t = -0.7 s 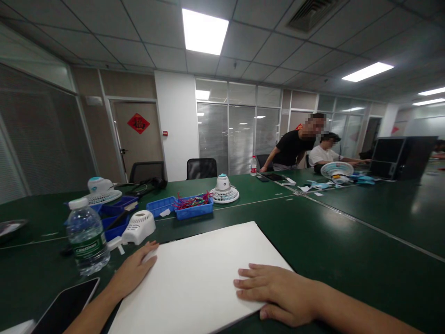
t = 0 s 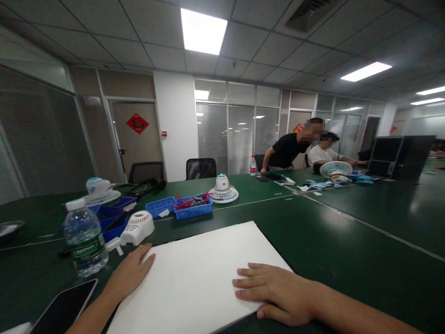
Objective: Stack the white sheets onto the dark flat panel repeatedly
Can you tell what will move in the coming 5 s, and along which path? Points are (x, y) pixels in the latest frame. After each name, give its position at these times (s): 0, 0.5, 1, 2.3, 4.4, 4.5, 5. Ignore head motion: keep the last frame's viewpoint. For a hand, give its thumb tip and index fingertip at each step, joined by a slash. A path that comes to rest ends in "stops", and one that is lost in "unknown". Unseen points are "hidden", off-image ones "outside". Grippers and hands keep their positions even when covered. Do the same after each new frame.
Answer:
dark flat panel: hidden hidden hidden (220, 258) (340, 237) (340, 233) (262, 278)
opaque white sheet: hidden hidden hidden (221, 254) (332, 218) stops
translucent white sheet: (206, 276) (207, 275) (206, 273) (220, 254) hidden hidden (324, 226)
left hand: (153, 253)/(150, 245) (152, 255)/(151, 245) (153, 254)/(151, 245) (163, 269)/(169, 250) (161, 261)/(163, 245) (161, 261)/(163, 245) (159, 256)/(162, 245)
right hand: (264, 327)/(235, 296) (264, 326)/(236, 295) (260, 314)/(252, 307) (275, 252)/(269, 249) (359, 228)/(342, 218) (358, 227)/(342, 214) (341, 289)/(313, 280)

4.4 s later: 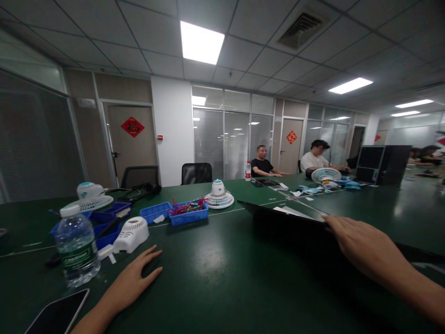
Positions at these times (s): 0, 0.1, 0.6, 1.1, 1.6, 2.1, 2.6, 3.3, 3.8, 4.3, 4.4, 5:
dark flat panel: (327, 239) (326, 236) (257, 278) (213, 281) stops
translucent white sheet: hidden hidden hidden hidden hidden (331, 238) (331, 238) (240, 275) (208, 279) stops
translucent white sheet: hidden hidden hidden hidden hidden hidden (325, 232) (325, 232) (325, 232) (325, 232) (325, 232) (299, 241)
left hand: (159, 267)/(161, 251) (159, 267)/(161, 251) (157, 262)/(159, 251) (151, 253)/(155, 253) (162, 269)/(160, 256) (155, 259)/(154, 257) (160, 266)/(160, 254) (159, 263)/(159, 253) (156, 269)/(157, 251) (155, 266)/(160, 255) stops
right hand: (342, 231)/(327, 222) (341, 230)/(327, 218) (322, 283)/(300, 277) (266, 322)/(252, 301) (286, 234)/(290, 221) (290, 231)/(295, 228) (292, 228)/(295, 233) (256, 263)/(257, 262) (253, 283)/(242, 269) (281, 236)/(279, 224) (290, 233)/(293, 222) (273, 239)/(272, 240)

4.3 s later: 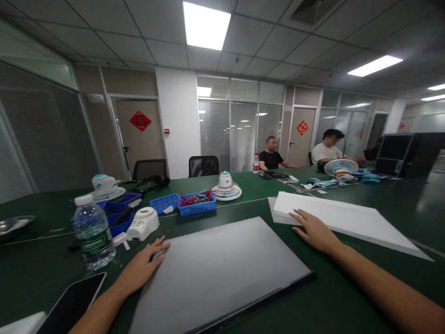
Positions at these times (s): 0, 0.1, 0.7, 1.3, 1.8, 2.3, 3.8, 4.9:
translucent white sheet: (331, 225) (331, 225) (331, 225) (331, 225) (331, 225) (331, 225) (332, 225) (263, 267)
translucent white sheet: (343, 227) (343, 227) (317, 234) (237, 263) (219, 270) stops
right hand: (295, 229)/(292, 216) (304, 226)/(307, 214) (286, 231)/(284, 232) (270, 249)/(269, 248) (265, 284)/(259, 270) (268, 313)/(255, 269) (312, 212)/(308, 215) (278, 293)/(254, 280)

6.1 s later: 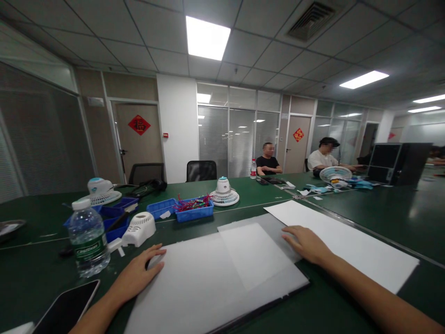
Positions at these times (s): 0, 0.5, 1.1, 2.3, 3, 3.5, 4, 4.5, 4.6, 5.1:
opaque white sheet: (337, 238) (327, 245) (327, 245) (327, 245) (330, 247) (293, 256) (244, 267) (218, 274) stops
translucent white sheet: (268, 250) (248, 265) (230, 261) (216, 275) (212, 278) (212, 278) (212, 278) hidden hidden hidden
left hand: (162, 262)/(165, 251) (164, 261)/(166, 250) (166, 258)/(167, 248) (163, 259)/(165, 247) (160, 260)/(165, 249) (163, 254)/(166, 250) (169, 257)/(168, 248) (165, 258)/(161, 243) (163, 258)/(159, 242) (159, 261)/(163, 246)
right hand: (283, 237)/(284, 231) (268, 273)/(257, 256) (272, 276)/(259, 266) (281, 314)/(256, 277) (293, 239)/(297, 241) unknown

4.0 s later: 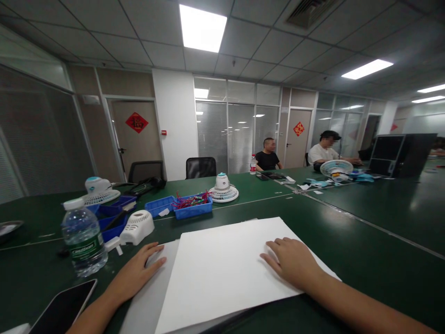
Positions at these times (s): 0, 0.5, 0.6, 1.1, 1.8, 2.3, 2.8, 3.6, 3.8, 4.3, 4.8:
dark flat panel: hidden hidden hidden hidden (218, 268) (226, 258) (229, 258) (335, 236) (339, 233) (341, 239) (272, 260)
opaque white sheet: (240, 267) (212, 275) (211, 275) (209, 276) (216, 264) (222, 254) (225, 254) (324, 220) (328, 218) stops
left hand: (163, 257)/(163, 247) (160, 258)/(156, 242) (158, 258)/(154, 241) (154, 260)/(159, 245) (148, 267)/(165, 250) (165, 268)/(171, 250) (164, 268)/(170, 247) (163, 262)/(167, 242) (162, 260)/(165, 242) (161, 259)/(164, 242) (154, 250)/(162, 244)
right hand: (263, 259)/(266, 253) (260, 289)/(252, 257) (261, 296)/(252, 257) (266, 324)/(245, 268) (278, 283)/(262, 278) (277, 260)/(266, 254) (275, 250)/(265, 246) (365, 240)/(351, 232) (363, 238)/(345, 227) (364, 239)/(348, 224) unknown

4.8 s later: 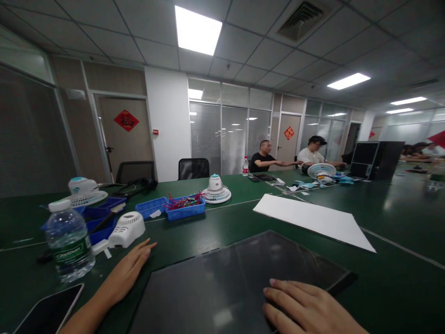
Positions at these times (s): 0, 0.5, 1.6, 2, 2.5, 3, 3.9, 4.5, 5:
dark flat panel: (261, 255) (210, 274) (210, 274) hidden hidden hidden hidden hidden hidden
opaque white sheet: (311, 219) (311, 219) (211, 268) (209, 270) (207, 274) stops
translucent white sheet: hidden hidden (304, 220) (304, 220) (310, 221) (250, 243) (209, 273) stops
left hand: (148, 250)/(155, 244) (156, 263)/(157, 249) (157, 261)/(155, 243) (153, 257)/(155, 245) (153, 258)/(157, 250) (149, 257)/(153, 253) (155, 260)/(153, 246) (156, 259)/(156, 247) (151, 260)/(153, 249)

